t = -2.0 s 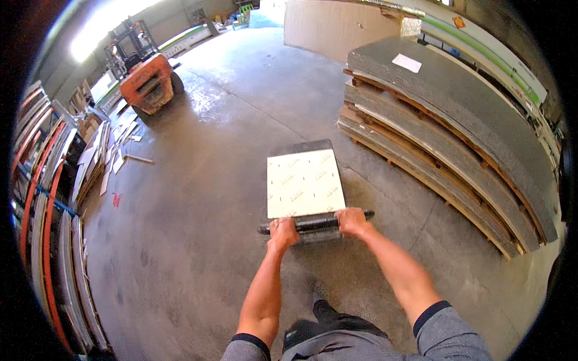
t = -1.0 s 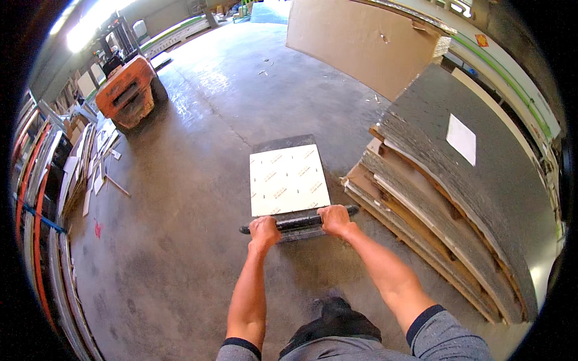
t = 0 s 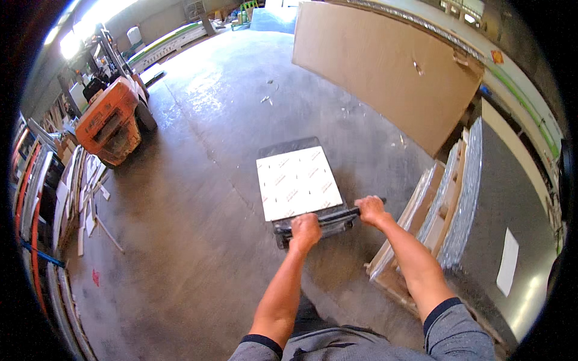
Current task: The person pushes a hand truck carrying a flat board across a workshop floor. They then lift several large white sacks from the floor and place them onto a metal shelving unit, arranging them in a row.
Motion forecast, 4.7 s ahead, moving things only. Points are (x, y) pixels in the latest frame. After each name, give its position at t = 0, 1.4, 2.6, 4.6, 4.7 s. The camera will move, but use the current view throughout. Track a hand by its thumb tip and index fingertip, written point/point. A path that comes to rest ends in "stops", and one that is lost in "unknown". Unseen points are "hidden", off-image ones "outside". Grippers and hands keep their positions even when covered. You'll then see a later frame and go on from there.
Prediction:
black platform hand truck with white board: (299, 187) (272, 77) (241, 48) (211, 52) (211, 52)
left hand: (314, 225)/(312, 226) (283, 89)/(282, 90) (244, 54)/(244, 55) (211, 57)/(211, 57) (210, 57)/(210, 57)
right hand: (362, 213)/(361, 210) (307, 83)/(307, 85) (261, 50)/(261, 51) (221, 51)/(222, 52) (221, 52)/(221, 52)

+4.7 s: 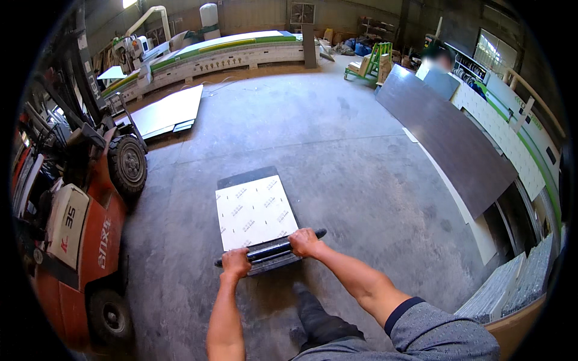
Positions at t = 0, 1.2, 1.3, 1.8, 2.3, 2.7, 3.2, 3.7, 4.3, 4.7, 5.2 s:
black platform hand truck with white board: (256, 216) (237, 113) (236, 109) (238, 91) (241, 78) (246, 72) (261, 65) (272, 56) (291, 50) (306, 48) (316, 44)
left hand: (245, 261)/(246, 256) (219, 137)/(219, 136) (218, 130)/(219, 130) (209, 106)/(211, 106) (216, 89)/(217, 89) (227, 81)/(228, 81) (239, 70)/(240, 71) (256, 61)/(256, 61) (277, 54)/(277, 54) (292, 50)/(292, 50) (307, 47)/(308, 47)
right hand: (296, 245)/(297, 244) (239, 132)/(248, 131) (238, 126)/(247, 125) (225, 103)/(233, 106) (227, 87)/(234, 90) (237, 78)/(243, 80) (247, 70)/(252, 72) (262, 60)/(267, 62) (282, 53)/(287, 56) (297, 50)/(301, 52) (317, 49)/(318, 50)

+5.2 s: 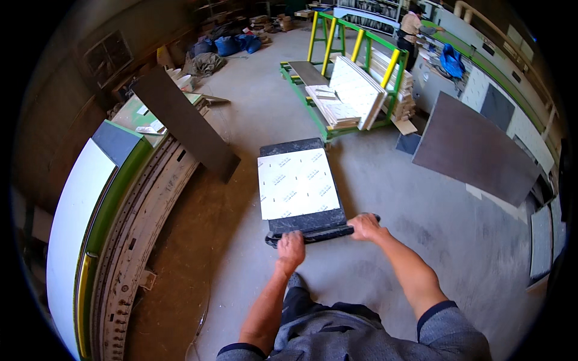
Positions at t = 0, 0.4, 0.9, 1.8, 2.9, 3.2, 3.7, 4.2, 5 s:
black platform hand truck with white board: (299, 188) (299, 163) (319, 176) (304, 160) (275, 106) (272, 90) (261, 74) (263, 61) (258, 47)
left hand: (300, 242)/(297, 238) (314, 240)/(314, 235) (347, 240)/(347, 238) (325, 192)/(325, 190) (268, 128)/(269, 123) (259, 108)/(260, 106) (266, 87)/(266, 84) (256, 73)/(257, 72) (240, 59)/(241, 58)
right hand: (354, 233)/(352, 229) (373, 224)/(373, 221) (393, 219)/(389, 216) (368, 174)/(369, 174) (311, 119)/(310, 119) (298, 102)/(296, 103) (301, 83)/(300, 83) (286, 72)/(286, 72) (264, 56)/(265, 58)

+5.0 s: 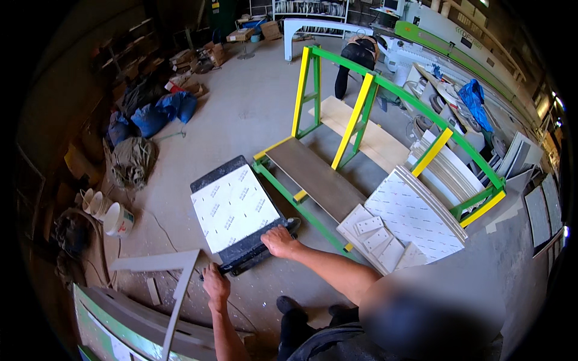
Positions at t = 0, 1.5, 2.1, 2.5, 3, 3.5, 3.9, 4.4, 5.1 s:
black platform hand truck with white board: (236, 212) (171, 118) (163, 104) (164, 96) (176, 79) (188, 73) (200, 70) (221, 62) (257, 48)
left hand: (218, 274)/(218, 270) (140, 162)/(143, 158) (139, 132)/(140, 129) (143, 114)/(145, 111) (148, 93)/(150, 90) (166, 80)/(168, 79) (184, 75)/(186, 73) (209, 66)/(211, 63) (244, 52)/(247, 48)
right hand: (267, 241)/(270, 243) (164, 154)/(180, 151) (153, 134)/(165, 133) (153, 121)/(162, 122) (151, 100)/(157, 102) (164, 87)/(170, 89) (182, 84)/(186, 85) (205, 73)/(209, 74) (241, 56)/(244, 57)

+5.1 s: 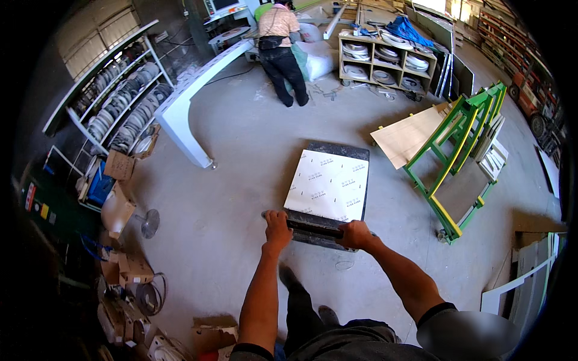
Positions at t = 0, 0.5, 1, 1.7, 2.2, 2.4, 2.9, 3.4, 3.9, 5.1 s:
black platform hand truck with white board: (329, 190) (314, 133) (310, 118) (310, 124) (328, 151) (333, 160) (344, 158) (343, 136) (324, 107) (303, 56)
left hand: (290, 228)/(286, 217) (289, 173)/(287, 162) (275, 160)/(272, 155) (282, 185)/(281, 180) (334, 250)/(332, 239) (356, 261)/(353, 249) (378, 249)/(361, 240) (365, 207)/(350, 199) (293, 184)/(286, 168) (229, 107)/(227, 99)
right hand: (340, 238)/(344, 233) (337, 187)/(343, 184) (324, 174)/(330, 174) (350, 202)/(356, 198) (412, 240)/(415, 236) (431, 237)/(433, 236) (441, 219)/(443, 217) (431, 184)/(429, 183) (395, 134)/(394, 135) (295, 74)/(296, 76)

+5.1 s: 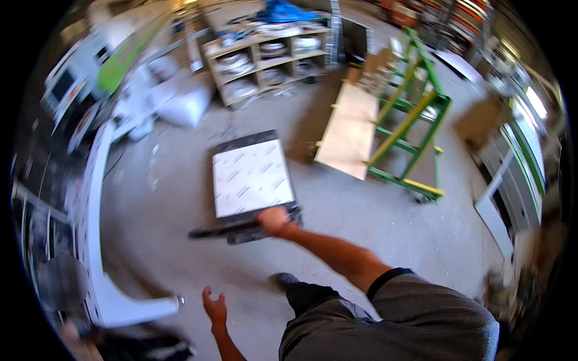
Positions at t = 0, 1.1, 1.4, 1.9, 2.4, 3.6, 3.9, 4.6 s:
black platform hand truck with white board: (254, 182) (206, 148) (205, 147) (221, 154) (212, 162) (237, 187) (236, 187) (216, 161)
left hand: (225, 295)/(210, 286) (149, 192)/(148, 188) (142, 189)/(142, 185) (149, 206)/(147, 200) (154, 245)/(151, 240) (176, 245)/(179, 243) (140, 225)/(143, 225) (128, 165)/(129, 167)
right hand: (268, 221)/(268, 220) (181, 202)/(182, 201) (175, 202)/(176, 200) (187, 211)/(188, 211) (205, 253)/(206, 250) (366, 244)/(365, 238) (334, 271)/(341, 255) (211, 175)/(217, 173)

